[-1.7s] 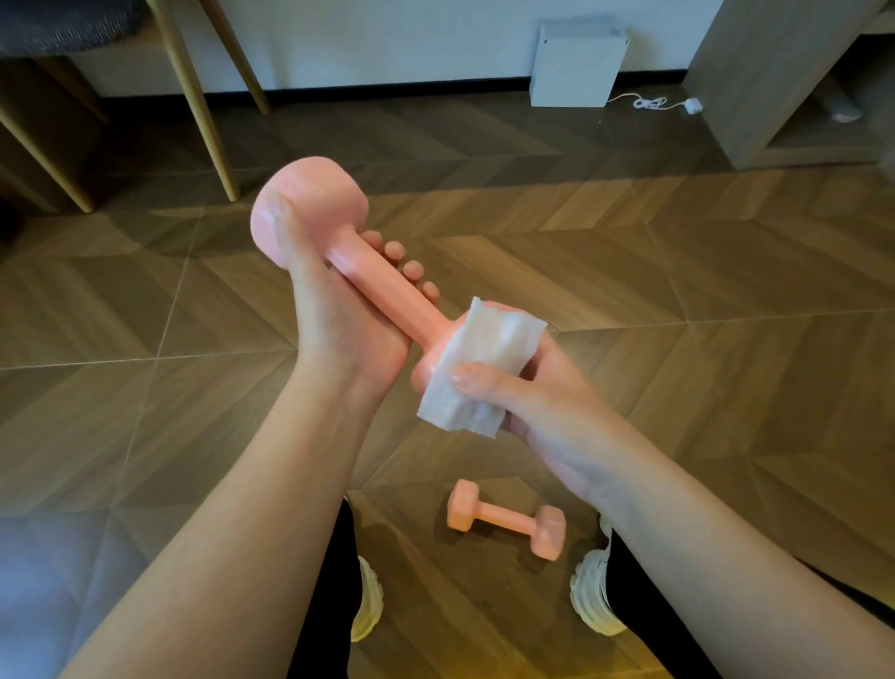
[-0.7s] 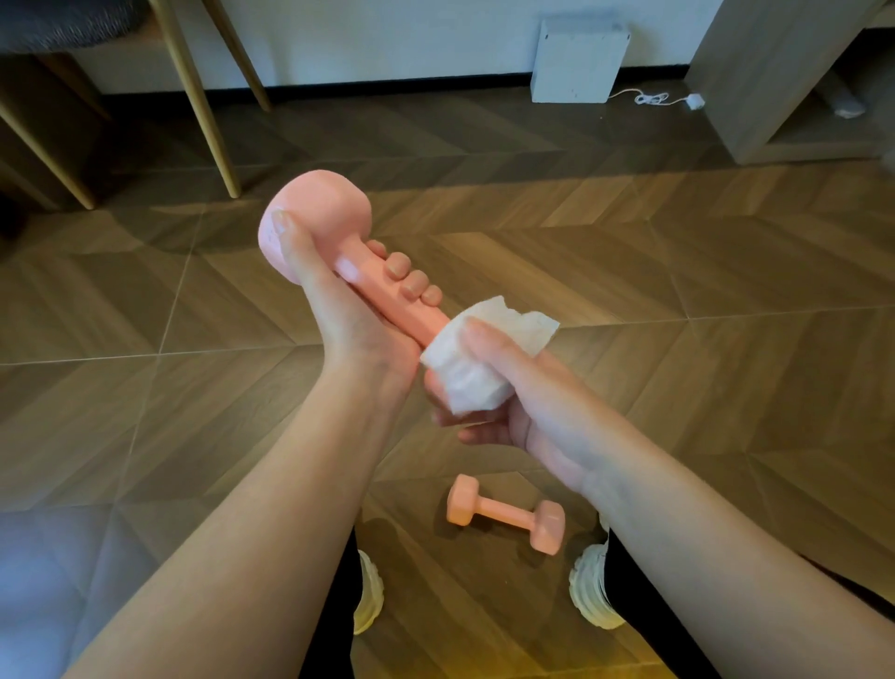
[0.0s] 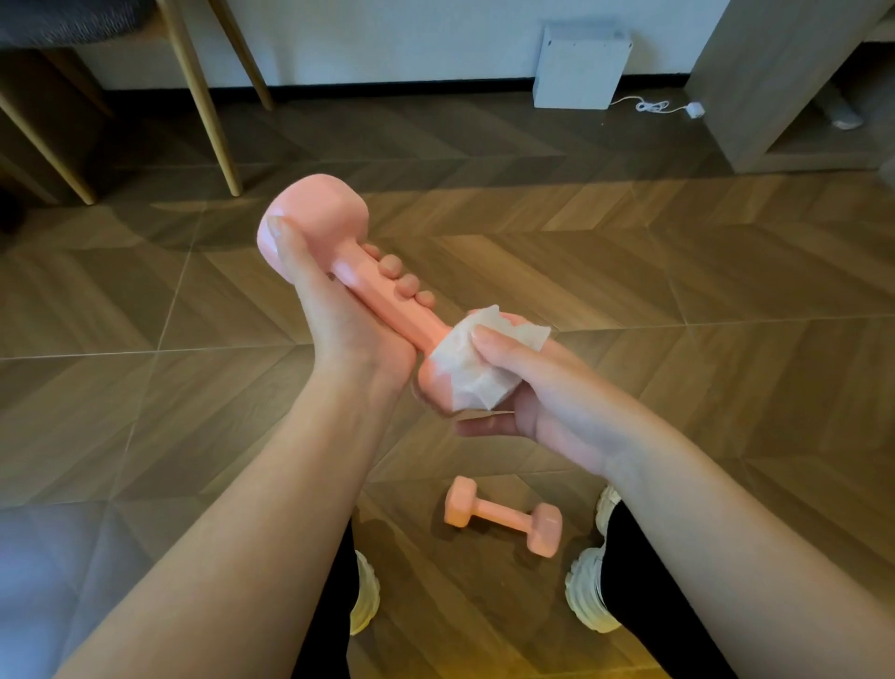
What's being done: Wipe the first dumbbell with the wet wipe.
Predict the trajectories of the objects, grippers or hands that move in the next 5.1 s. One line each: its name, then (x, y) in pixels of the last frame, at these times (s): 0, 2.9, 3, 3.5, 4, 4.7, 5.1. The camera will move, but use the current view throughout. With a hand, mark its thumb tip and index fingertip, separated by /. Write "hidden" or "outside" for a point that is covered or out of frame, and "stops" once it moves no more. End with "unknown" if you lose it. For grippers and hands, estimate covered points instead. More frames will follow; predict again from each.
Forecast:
pink dumbbell: (390, 298) (372, 288) (378, 288) (399, 300) (396, 303) (384, 294) (388, 284)
white wet wipe: (484, 358) (505, 342) (497, 350) (479, 353) (475, 366) (458, 361) (474, 346)
left hand: (280, 217)/(378, 255) (270, 215)/(363, 249) (267, 210)/(373, 248) (324, 206)/(392, 259) (327, 208)/(398, 246) (302, 204)/(380, 248) (305, 201)/(384, 244)
right hand: (460, 339)/(453, 330) (472, 348)/(483, 313) (460, 351)/(482, 303) (450, 338)/(462, 322) (463, 335)/(444, 345) (448, 369)/(441, 328) (461, 340)/(444, 327)

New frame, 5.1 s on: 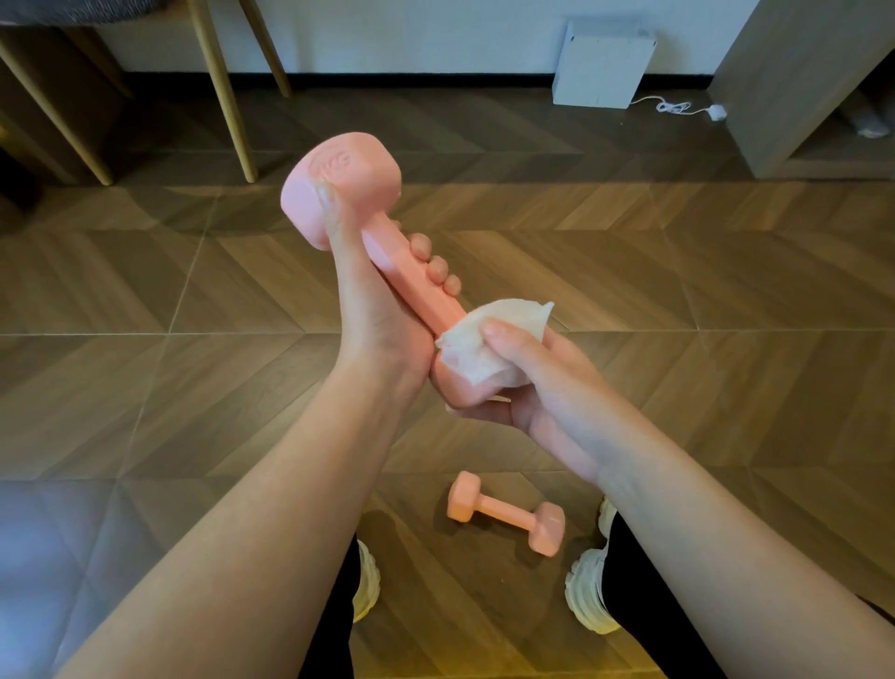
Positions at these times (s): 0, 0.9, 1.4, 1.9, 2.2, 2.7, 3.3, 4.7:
pink dumbbell: (408, 274) (405, 276) (407, 281) (407, 290) (416, 284) (409, 286) (414, 286) (426, 285)
white wet wipe: (491, 340) (494, 342) (491, 345) (492, 354) (509, 350) (502, 362) (500, 361) (512, 348)
left hand: (329, 188)/(405, 233) (315, 191)/(401, 233) (305, 207)/(403, 238) (315, 209)/(395, 253) (329, 200)/(411, 244) (319, 205)/(403, 244) (319, 209)/(414, 246) (335, 206)/(423, 247)
right hand: (479, 334)/(460, 321) (498, 317)/(457, 332) (483, 328)/(461, 320) (486, 342)/(463, 327) (504, 329)/(471, 325) (500, 339)/(469, 329) (489, 353)/(482, 314) (518, 319)/(499, 313)

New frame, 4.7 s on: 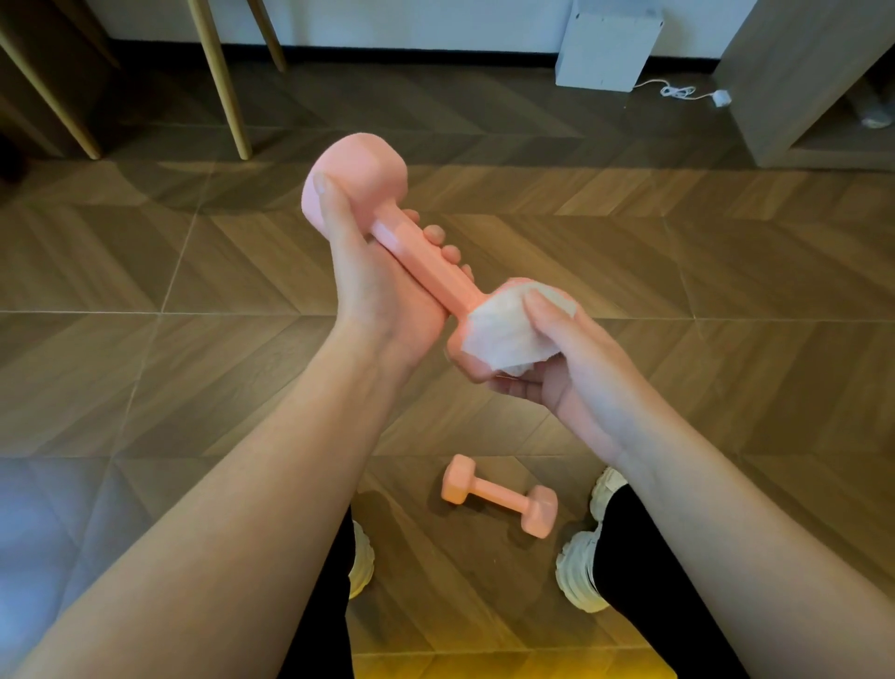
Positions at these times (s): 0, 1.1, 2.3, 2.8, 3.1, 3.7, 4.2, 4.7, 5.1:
pink dumbbell: (425, 262) (416, 264) (422, 267) (419, 271) (408, 268) (415, 266) (420, 269) (410, 266) (425, 276)
white wet wipe: (512, 328) (496, 337) (494, 332) (481, 351) (494, 346) (493, 337) (497, 342) (502, 338) (515, 320)
left hand: (333, 177)/(423, 223) (311, 184)/(409, 225) (368, 174)/(425, 226) (346, 177)/(420, 236) (326, 179)/(407, 232) (337, 179)/(420, 236) (343, 178)/(418, 235) (320, 181)/(407, 230) (348, 186)/(427, 235)
right hand: (519, 298)/(498, 292) (506, 312)/(484, 295) (486, 312)/(502, 276) (469, 329)/(479, 311) (497, 330)/(475, 307) (497, 312)/(456, 332) (501, 317)/(490, 300) (511, 311)/(488, 295) (518, 288)/(484, 319)

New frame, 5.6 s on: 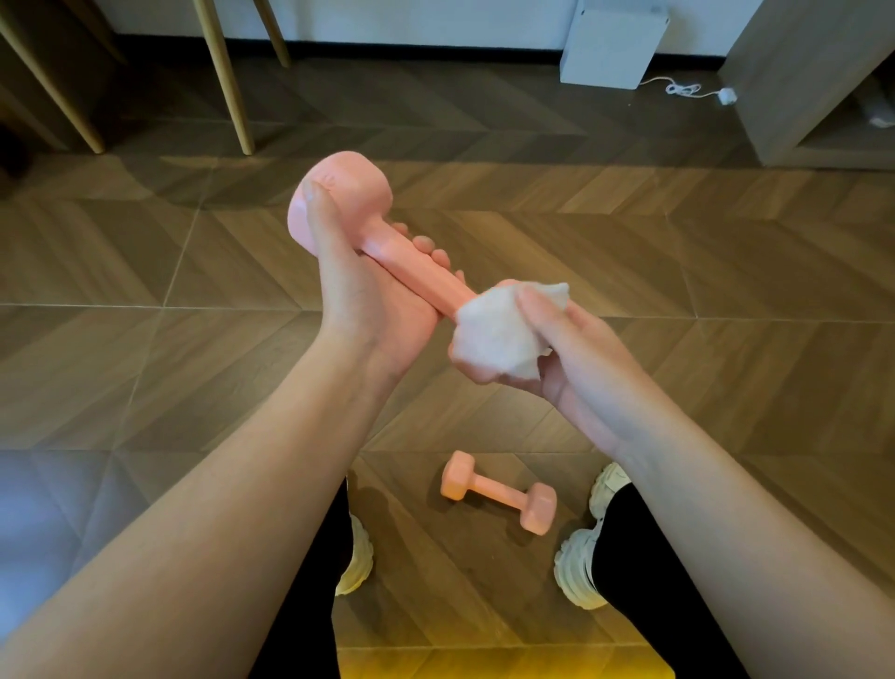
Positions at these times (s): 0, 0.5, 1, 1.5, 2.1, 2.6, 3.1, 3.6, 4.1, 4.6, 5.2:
pink dumbbell: (417, 270) (438, 276) (423, 265) (433, 261) (455, 269) (486, 285) (492, 287) (478, 280) (459, 283) (467, 288) (470, 281)
white wet wipe: (505, 329) (496, 354) (504, 333) (514, 330) (502, 365) (504, 374) (514, 374) (507, 370) (486, 370) (484, 367) (494, 365)
left hand: (321, 188)/(408, 234) (362, 183)/(436, 230) (331, 174)/(420, 223) (355, 175)/(431, 222) (409, 164)/(476, 236) (462, 179)/(527, 268) (460, 178)/(534, 276) (433, 172)/(512, 243) (382, 160)/(495, 263) (401, 159)/(508, 236) (394, 155)/(519, 242)
right hand: (514, 295)/(489, 295) (482, 348)/(505, 293) (500, 305)/(477, 309) (520, 298)/(516, 283) (505, 332)/(479, 340) (491, 351)/(473, 352) (496, 352)/(476, 351) (501, 354)/(478, 342) (478, 354)/(457, 357) (484, 354)/(474, 371) (496, 361)/(479, 375)

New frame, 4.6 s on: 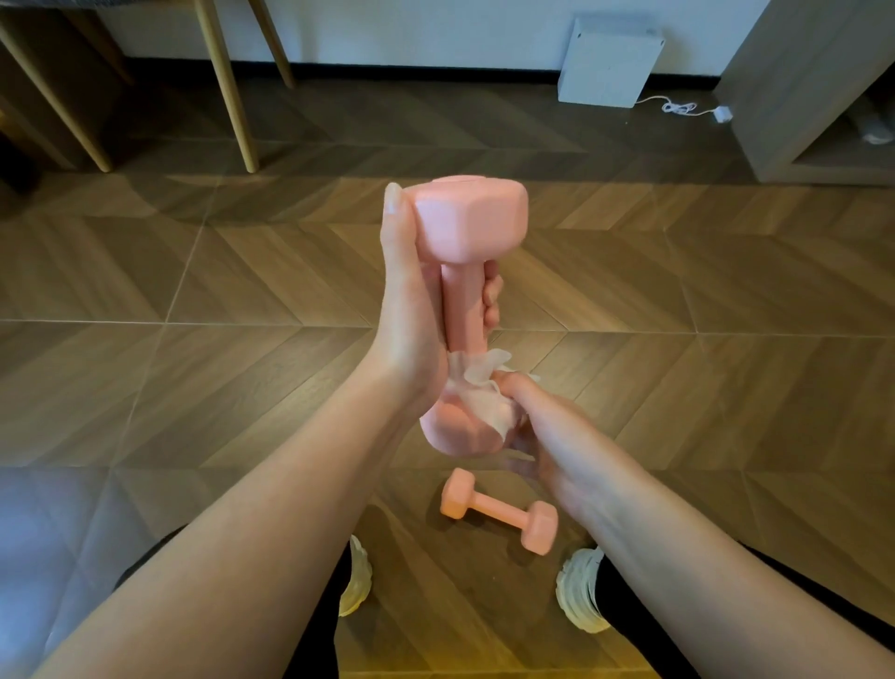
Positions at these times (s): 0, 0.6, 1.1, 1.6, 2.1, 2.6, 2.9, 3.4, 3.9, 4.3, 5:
pink dumbbell: (464, 314) (467, 307) (460, 314) (446, 319) (452, 321) (458, 316) (459, 319) (463, 316) (464, 311) (476, 314) (474, 324)
white wet wipe: (482, 389) (492, 387) (481, 376) (470, 400) (482, 400) (497, 382) (484, 384) (489, 385) (488, 382) (497, 383) (501, 382)
left hand: (399, 189)/(505, 262) (392, 185)/(516, 269) (393, 192)/(503, 258) (372, 190)/(483, 274) (375, 197)/(482, 283) (416, 199)/(483, 262) (451, 214)/(495, 276) (403, 209)/(493, 268) (444, 209)/(493, 263) (417, 202)/(521, 263) (467, 208)/(508, 260)
right hand: (482, 377)/(473, 393) (494, 384)/(478, 397) (482, 371)/(470, 391) (501, 397)/(473, 389) (475, 449)/(494, 395) (482, 430)/(513, 391) (469, 447)/(491, 389) (478, 436)/(501, 393) (478, 426)/(502, 388) (472, 431)/(510, 400) (473, 446)/(509, 405)

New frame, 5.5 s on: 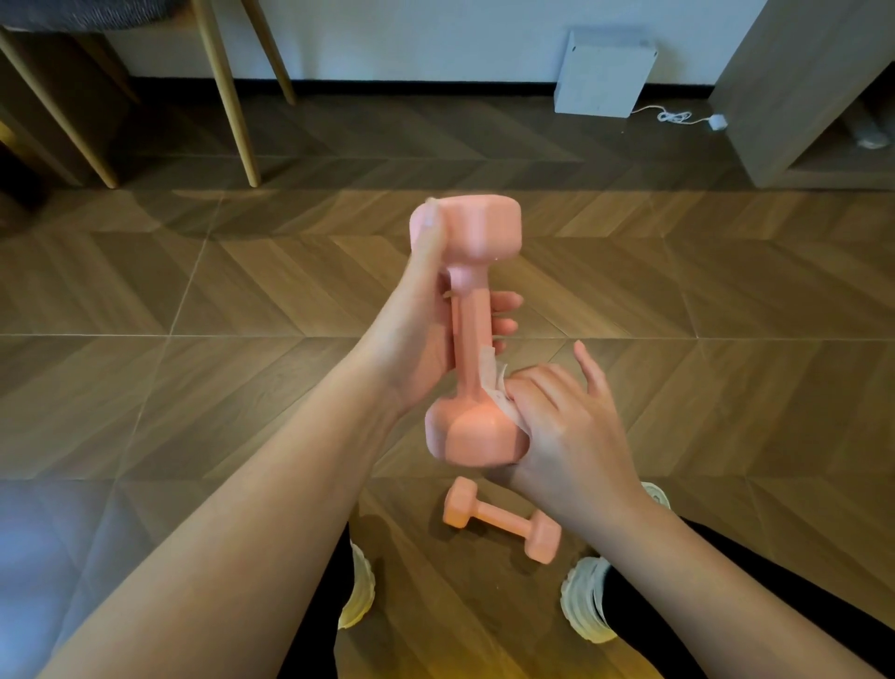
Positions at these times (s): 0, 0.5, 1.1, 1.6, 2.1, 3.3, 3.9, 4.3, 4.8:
pink dumbbell: (473, 330) (441, 338) (445, 401) (441, 391) (436, 395) (442, 374) (446, 366) (438, 361) (457, 381)
white wet wipe: (499, 388) (469, 405) (553, 309) (523, 323) (511, 319) (542, 325) (553, 324) (540, 334) (543, 305)
left hand: (426, 208)/(505, 269) (390, 214)/(480, 295) (492, 315)/(465, 402) (488, 310)/(473, 392) (509, 327)/(476, 399) (533, 364)/(503, 348) (518, 305)/(500, 355) (516, 297)/(495, 344) (545, 341)/(515, 380)
right hand: (476, 453)/(509, 410) (463, 464)/(458, 417) (584, 338)/(563, 311) (553, 348)/(522, 310) (549, 350)/(514, 312) (571, 346)/(547, 301) (594, 349)/(558, 307) (586, 363)/(554, 317) (590, 330)/(547, 299)

